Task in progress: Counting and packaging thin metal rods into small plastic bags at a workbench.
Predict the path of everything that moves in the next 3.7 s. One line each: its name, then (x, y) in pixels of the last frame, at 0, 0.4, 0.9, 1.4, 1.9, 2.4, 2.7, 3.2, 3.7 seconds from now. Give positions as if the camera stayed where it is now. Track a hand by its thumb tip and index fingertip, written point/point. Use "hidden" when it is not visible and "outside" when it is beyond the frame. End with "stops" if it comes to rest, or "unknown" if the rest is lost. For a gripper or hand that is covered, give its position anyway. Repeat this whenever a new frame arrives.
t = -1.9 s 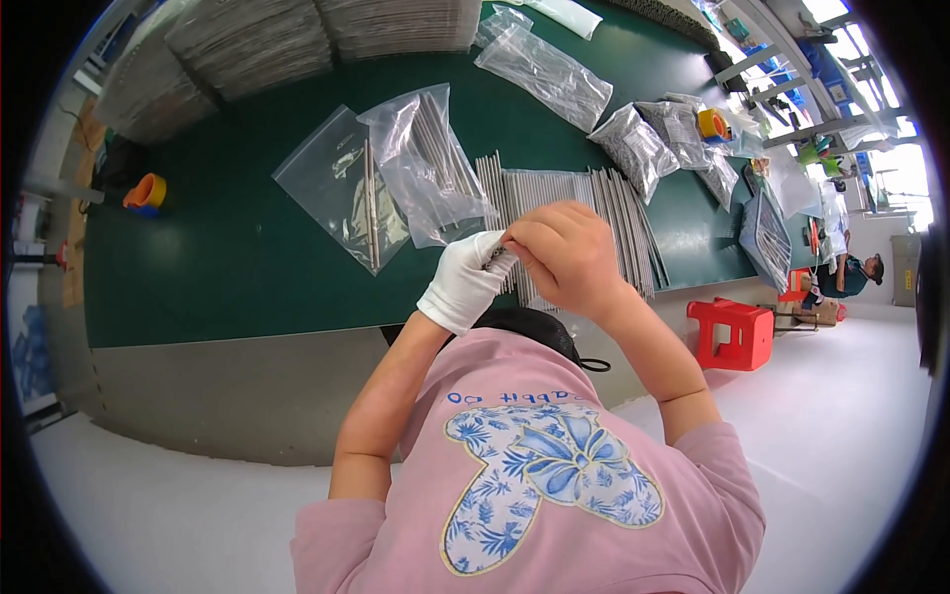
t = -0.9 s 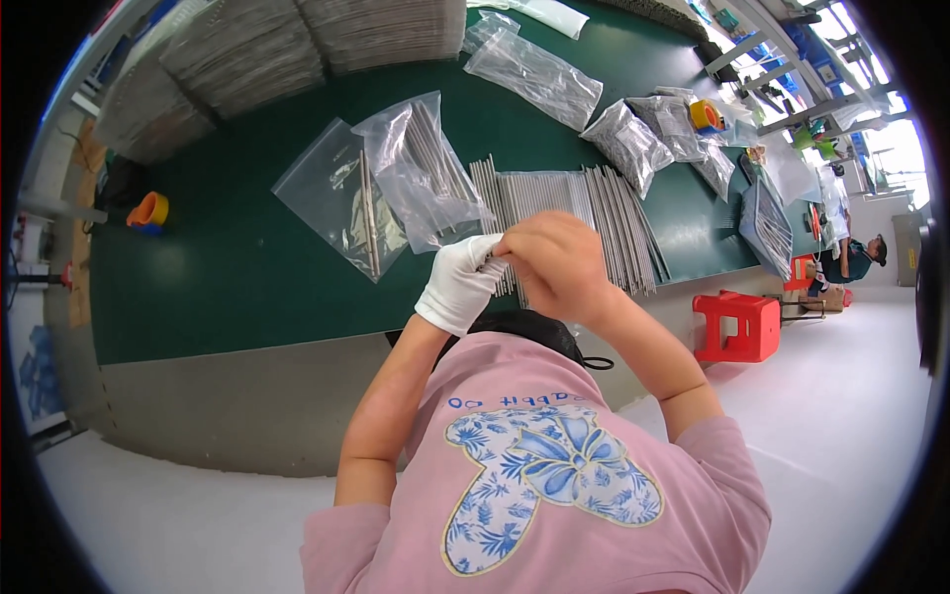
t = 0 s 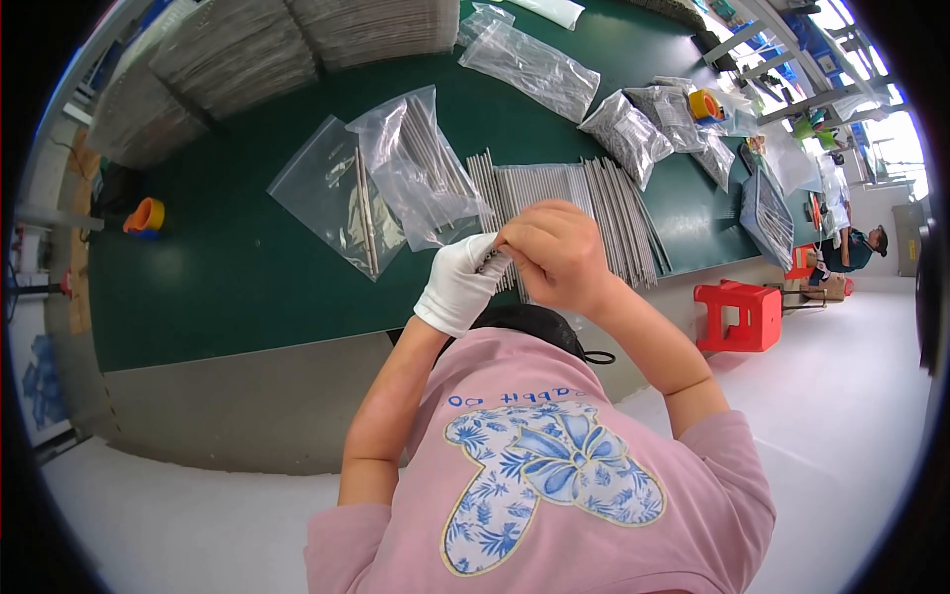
bundle of thin metal rods: (488, 258) (485, 256) (484, 254) (486, 255) (489, 252) (457, 255) (458, 245) (452, 244) (457, 251)
thin metal rod: hidden hidden hidden hidden hidden (522, 210) (689, 134) (648, 202) (625, 211)
left hand: (507, 250)/(507, 245) (505, 250)/(505, 245) (506, 251)/(505, 237) (507, 252)/(509, 236) (510, 253)/(509, 238) (476, 253)/(476, 245) (478, 244)/(484, 230) (467, 236)/(472, 220) (480, 241)/(483, 230)
right hand: (513, 246)/(508, 238) (510, 244)/(508, 236) (516, 231)/(516, 230) (511, 240)/(512, 236) (527, 231)/(526, 222) (535, 228)/(544, 219) (803, 143)/(803, 140) (665, 220)/(669, 221) (617, 256)/(617, 252)

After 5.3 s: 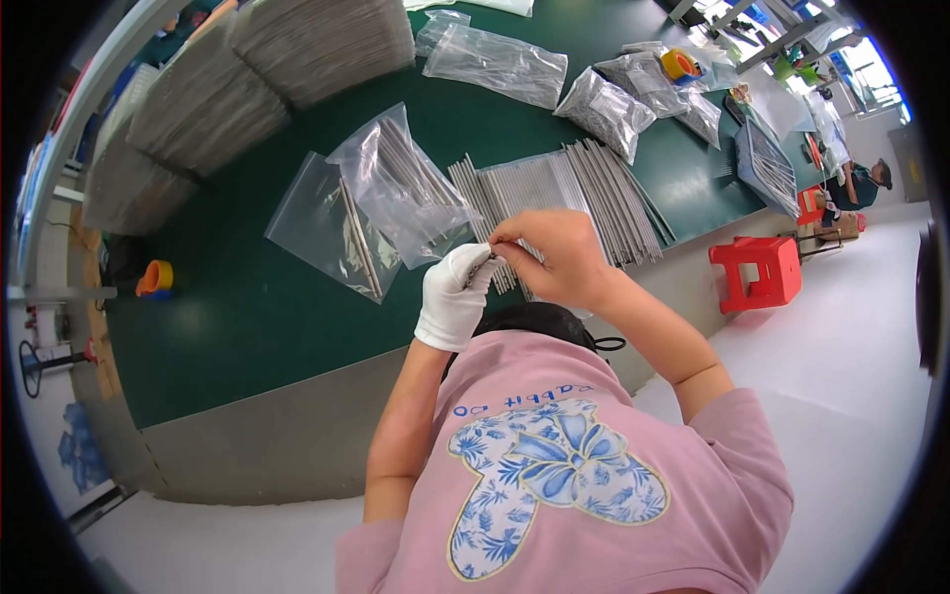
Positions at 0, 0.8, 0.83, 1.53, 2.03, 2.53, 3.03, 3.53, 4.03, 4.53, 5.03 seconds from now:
bundle of thin metal rods: (473, 273) (471, 276) (470, 277) (470, 278) (460, 287) (551, 280) (495, 236) (499, 215) stops
bundle of thin metal rods: hidden hidden hidden hidden hidden hidden hidden (525, 234) (531, 221) (545, 226) (538, 236)
small metal pin tool: (494, 249) hidden hidden hidden (483, 258) (653, 309) (654, 359) (645, 385) (623, 418) (621, 410) hidden
left hand: (495, 263)/(488, 249) (488, 266)/(494, 250) (489, 266)/(495, 250) (492, 268)/(495, 251) (482, 264)/(470, 282) (559, 282)/(545, 276) (512, 290)/(495, 280) (542, 287)/(538, 280) (539, 274)/(546, 274) (541, 288)/(558, 290) (543, 300)/(545, 296)
right hand: (503, 247)/(500, 241) (484, 270)/(478, 266) (483, 271)/(477, 266) (484, 280)/(478, 279) (504, 247)/(502, 246) (661, 307)/(662, 303) (663, 359)/(663, 357) (651, 385)/(653, 385) (629, 420)/(630, 420) (626, 412)/(628, 411) (622, 414)/(622, 416)

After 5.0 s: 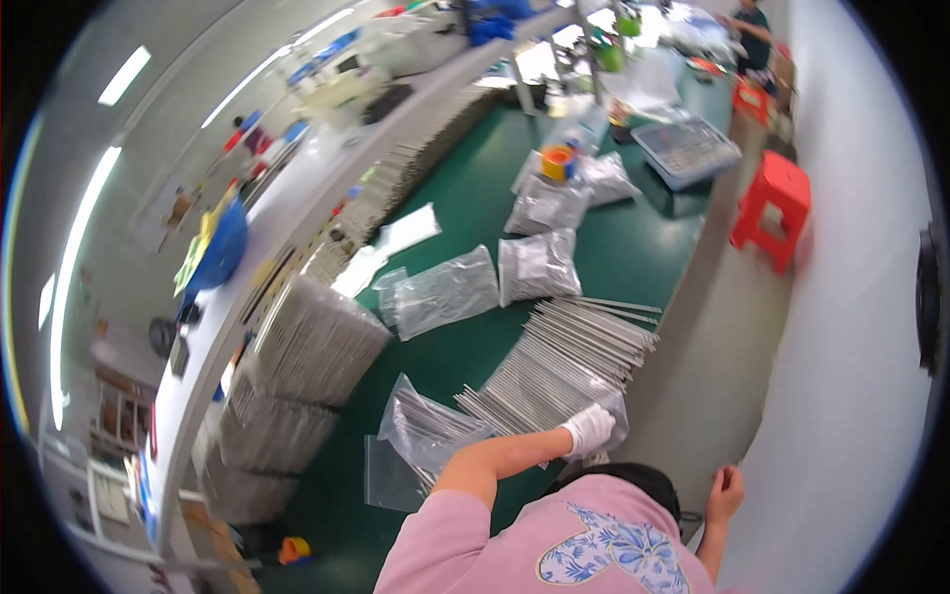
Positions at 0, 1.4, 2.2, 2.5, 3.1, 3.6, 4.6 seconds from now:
bundle of thin metal rods: (557, 398) (562, 410) (671, 453) (666, 422) (453, 461) (479, 476) (484, 476)
small metal pin tool: hidden (711, 468) (710, 464) (700, 454) (655, 401) (572, 411) (462, 473)
left hand: (595, 439)/(595, 434) (609, 446)/(607, 440) (684, 457)/(662, 452) (686, 422)/(669, 427) (462, 434)/(463, 452) (486, 457)/(484, 462) (494, 464)/(485, 453)
right hand: (721, 471)/(722, 472) (716, 465)/(718, 466) (713, 459)/(715, 460) (703, 451)/(704, 451) (657, 398)/(659, 395) (575, 406)/(573, 402) (472, 469)/(465, 469)

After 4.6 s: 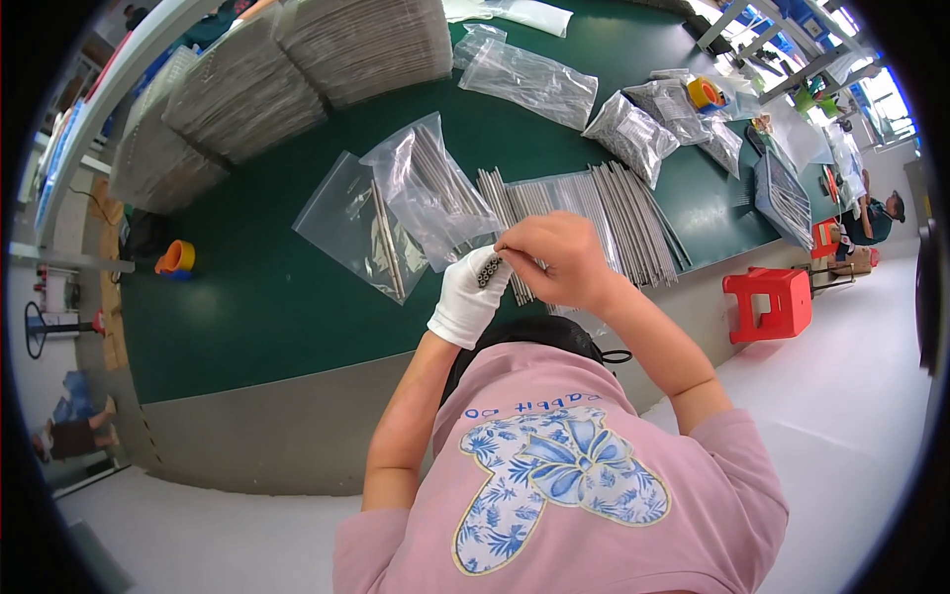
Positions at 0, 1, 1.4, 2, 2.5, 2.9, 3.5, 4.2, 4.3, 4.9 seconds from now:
bundle of thin metal rods: (488, 270) (481, 268) (479, 267) (482, 268) (479, 271) (479, 266) (495, 260) (485, 274) (467, 275) (464, 248)
thin metal rod: hidden hidden hidden hidden hidden hidden hidden (501, 268) (523, 261) (660, 182)
small metal pin tool: (497, 249) (491, 250) hidden hidden hidden hidden (500, 221) hidden hidden hidden
left hand: (510, 265)/(509, 247) (504, 263)/(504, 250) (502, 260)/(500, 244) (502, 260)/(505, 244) (503, 261)/(502, 249) (502, 257)/(502, 245) (515, 255)/(516, 244) (512, 274)/(515, 260) (503, 262)/(503, 244) (488, 237)/(491, 222)
right hand: (511, 253)/(509, 247) (503, 252)/(502, 246) (502, 252)/(502, 245) (505, 253)/(499, 248) (502, 257)/(499, 252) (502, 251)/(499, 248) (524, 219)/(514, 218) (532, 264)/(542, 253) (548, 247)/(560, 238) (694, 188)/(694, 200)

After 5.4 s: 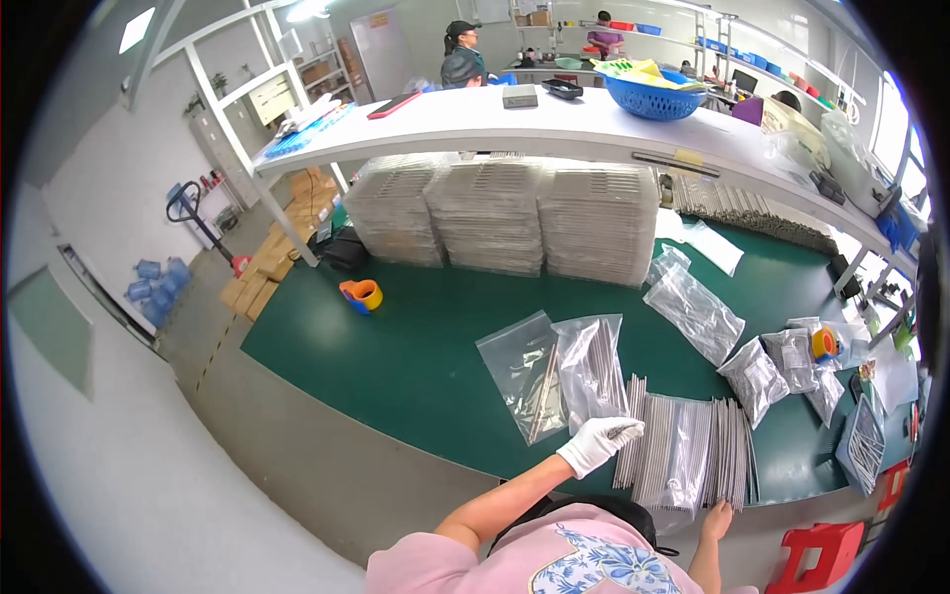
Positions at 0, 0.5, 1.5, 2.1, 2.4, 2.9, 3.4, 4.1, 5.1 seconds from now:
thin metal rod: hidden hidden hidden hidden hidden hidden hidden (712, 399) (727, 457)
left hand: (636, 434)/(639, 425) (633, 443)/(642, 430) (628, 442)/(630, 436) (626, 440)/(632, 428) (628, 445)/(633, 434) (629, 438)/(633, 432) (623, 443)/(625, 437) (615, 424)/(620, 410) (610, 426)/(616, 415)
right hand: (723, 499)/(717, 507) (739, 497)/(736, 498) (637, 430)/(635, 425) (633, 433)/(634, 426) (635, 435)/(635, 432) (635, 430)/(638, 425) (633, 428)/(635, 421) (747, 393)/(748, 392) (719, 499)/(719, 499)

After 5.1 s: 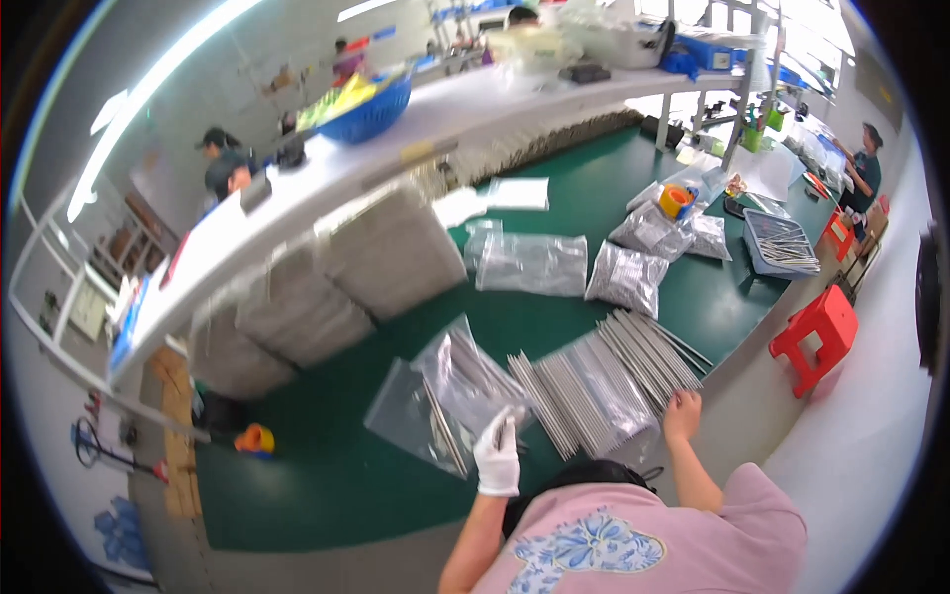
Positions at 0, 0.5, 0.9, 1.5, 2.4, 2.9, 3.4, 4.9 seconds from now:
thin metal rod: hidden hidden hidden hidden (511, 414) (582, 339) (656, 349) hidden
right hand: (671, 392)/(672, 390) (518, 411)/(514, 406) (510, 421)/(506, 416) (510, 419)/(505, 416) (518, 412)/(512, 406) (625, 303)/(624, 295) (692, 377)/(690, 379) (515, 409)/(512, 406)

